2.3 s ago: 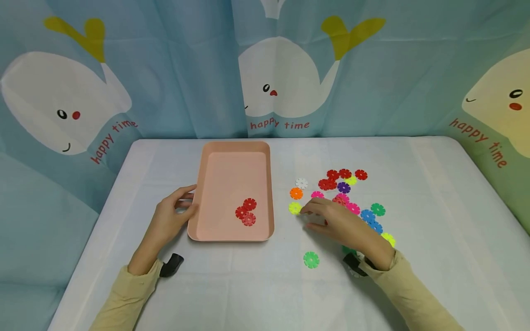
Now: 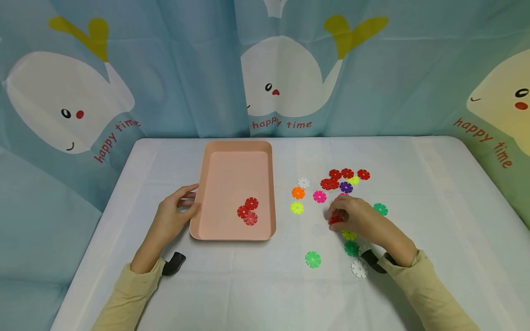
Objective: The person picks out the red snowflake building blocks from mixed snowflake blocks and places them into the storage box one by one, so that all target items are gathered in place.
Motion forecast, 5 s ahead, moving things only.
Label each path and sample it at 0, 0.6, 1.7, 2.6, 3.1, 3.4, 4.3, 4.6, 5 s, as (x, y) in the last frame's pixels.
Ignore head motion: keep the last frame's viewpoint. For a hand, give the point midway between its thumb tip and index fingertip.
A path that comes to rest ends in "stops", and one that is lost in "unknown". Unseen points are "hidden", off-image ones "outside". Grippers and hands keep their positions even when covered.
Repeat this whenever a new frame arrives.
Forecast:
red snowflake block: (335, 221) (335, 221) (323, 212) (308, 204) (298, 200) (293, 200) (280, 197) (278, 196) (272, 192)
right hand: (340, 226) (341, 226) (330, 215) (315, 207) (305, 202) (300, 202) (287, 200) (284, 198) (279, 194)

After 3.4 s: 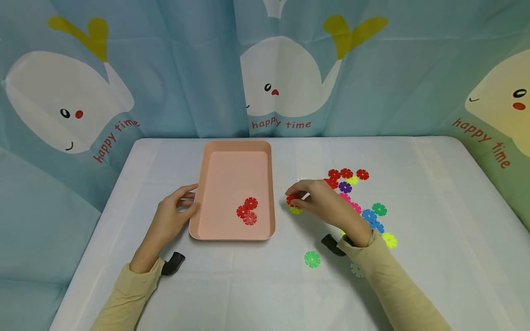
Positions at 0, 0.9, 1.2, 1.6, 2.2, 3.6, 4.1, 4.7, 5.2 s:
red snowflake block: (292, 200) (280, 197) (278, 196) (272, 192) (264, 190) (250, 194) stops
right hand: (299, 201) (286, 200) (283, 198) (278, 194) (271, 190) (257, 196) stops

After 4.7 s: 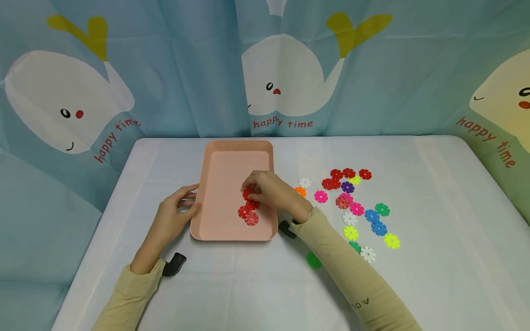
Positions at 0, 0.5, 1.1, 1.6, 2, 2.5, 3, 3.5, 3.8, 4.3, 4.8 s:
right hand: (255, 194) (255, 196) (260, 195) (264, 197) (271, 199) (279, 199) (289, 201) (300, 203) (306, 203) (314, 205) (321, 205)

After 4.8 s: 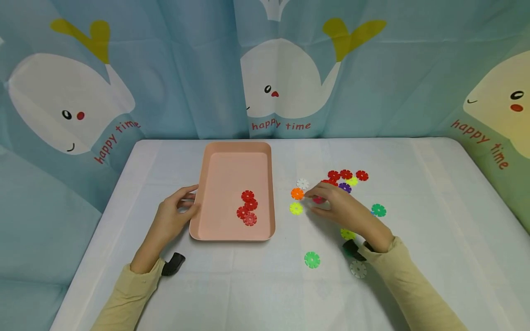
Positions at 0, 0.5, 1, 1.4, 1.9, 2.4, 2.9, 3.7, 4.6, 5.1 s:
red snowflake block: (340, 202) (340, 202) (340, 202) (340, 202) (340, 202) (340, 202) (339, 202) (339, 203) (336, 205) (329, 202)
right hand: (319, 205) (328, 206) (339, 204) (345, 205) (347, 206) (348, 206) (347, 207) (346, 207) (345, 207) (339, 204)

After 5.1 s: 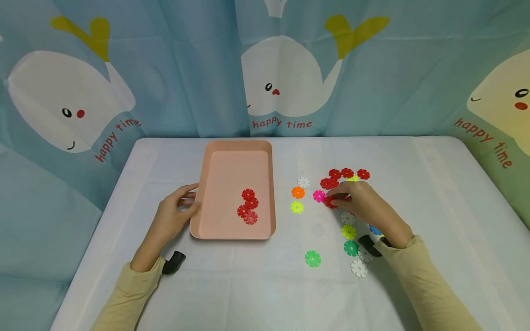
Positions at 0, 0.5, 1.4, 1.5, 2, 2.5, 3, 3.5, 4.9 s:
red snowflake block: (330, 201) (320, 197) (308, 196) (306, 196) (299, 193) (292, 187) (285, 184) (279, 181) (264, 181)
right hand: (340, 203) (330, 200) (316, 197) (315, 196) (309, 193) (301, 187) (295, 184) (288, 182) (273, 181)

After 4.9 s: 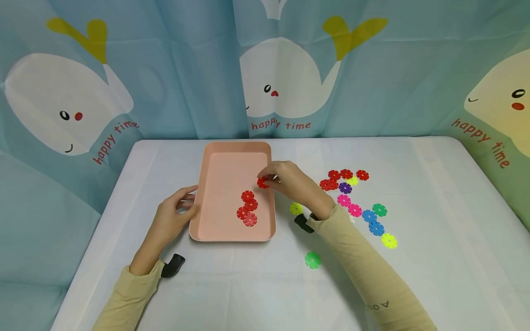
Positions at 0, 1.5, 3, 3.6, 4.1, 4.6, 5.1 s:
red snowflake block: (263, 182) (254, 190) stops
right hand: (272, 182) (261, 189) (260, 187) (262, 188) (268, 191) (275, 191) (286, 191)

